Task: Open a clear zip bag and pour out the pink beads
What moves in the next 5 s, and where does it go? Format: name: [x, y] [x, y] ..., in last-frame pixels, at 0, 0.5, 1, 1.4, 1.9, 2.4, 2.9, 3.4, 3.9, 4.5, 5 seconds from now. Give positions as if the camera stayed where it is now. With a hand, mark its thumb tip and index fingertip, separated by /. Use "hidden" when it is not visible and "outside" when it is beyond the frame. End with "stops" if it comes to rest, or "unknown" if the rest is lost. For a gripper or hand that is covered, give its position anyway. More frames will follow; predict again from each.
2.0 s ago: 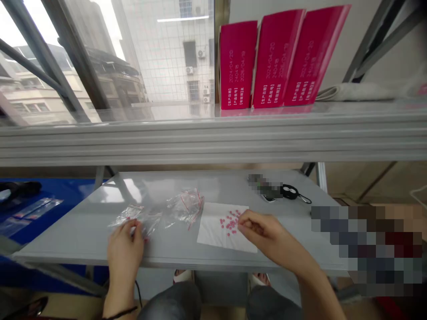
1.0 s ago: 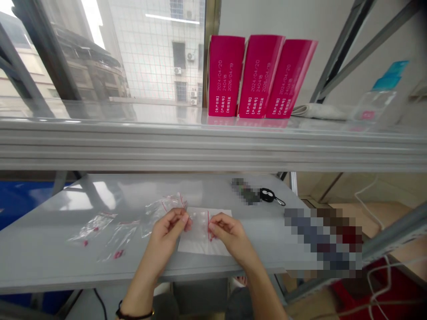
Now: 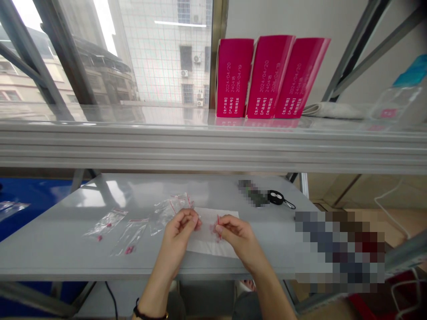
clear zip bag with red seal: [208, 223] [211, 229] [209, 232] [207, 232] [204, 235] [204, 234] [203, 235] [211, 230] [196, 226] [179, 234] [177, 234]
left hand: [197, 216]/[198, 219] [209, 232]/[211, 233] [212, 231]/[213, 235] [204, 227]/[206, 234] [197, 228]/[201, 236] [196, 230]/[200, 237] [197, 233]/[199, 242] [212, 244]/[212, 264] [198, 221]/[193, 205] [173, 220]/[176, 218] [162, 222]/[173, 217]
right hand: [215, 227]/[216, 229] [216, 228]/[217, 233] [209, 235]/[212, 242] [210, 230]/[209, 237] [206, 227]/[204, 235] [209, 226]/[210, 234] [211, 237]/[199, 242] [218, 222]/[211, 215] [209, 226]/[206, 217] [187, 241]/[184, 232] [201, 224]/[196, 221]

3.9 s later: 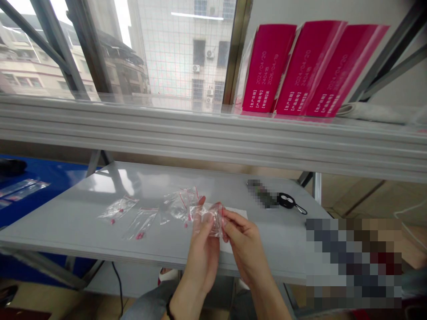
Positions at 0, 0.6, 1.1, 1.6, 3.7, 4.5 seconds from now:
clear zip bag with red seal: [207, 220] [189, 226] [187, 226] [194, 227] [200, 225] [201, 225]
left hand: [210, 215]/[204, 199] [184, 212]/[187, 211] [173, 213]/[184, 209] [182, 203]/[193, 206] [201, 206]/[201, 199] [203, 207]/[200, 213]
right hand: [221, 221]/[218, 212] [197, 234]/[195, 224] [211, 219]/[206, 215] [208, 218]/[206, 220] unknown

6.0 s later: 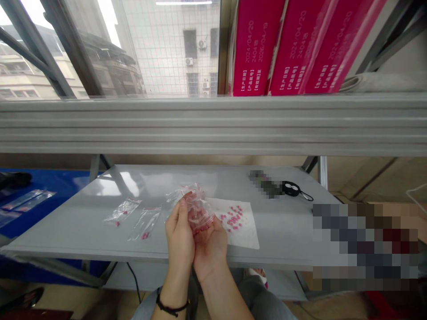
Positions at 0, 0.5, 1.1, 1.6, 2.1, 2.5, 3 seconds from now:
small batch of pink beads: [199, 223] [198, 225] [198, 229] [202, 227] [203, 227] [202, 227] [245, 212]
left hand: [186, 200]/[192, 196] [187, 202]/[185, 205] [185, 201]/[186, 202] [197, 205]/[194, 208] [199, 204]/[196, 203] [190, 202]/[190, 204] [183, 206]/[184, 203]
right hand: [208, 211]/[201, 205] [210, 211]/[202, 206] [203, 209]/[199, 205] [204, 209]/[201, 207] [208, 210]/[203, 208] [208, 211]/[203, 208] [247, 199]/[247, 194]

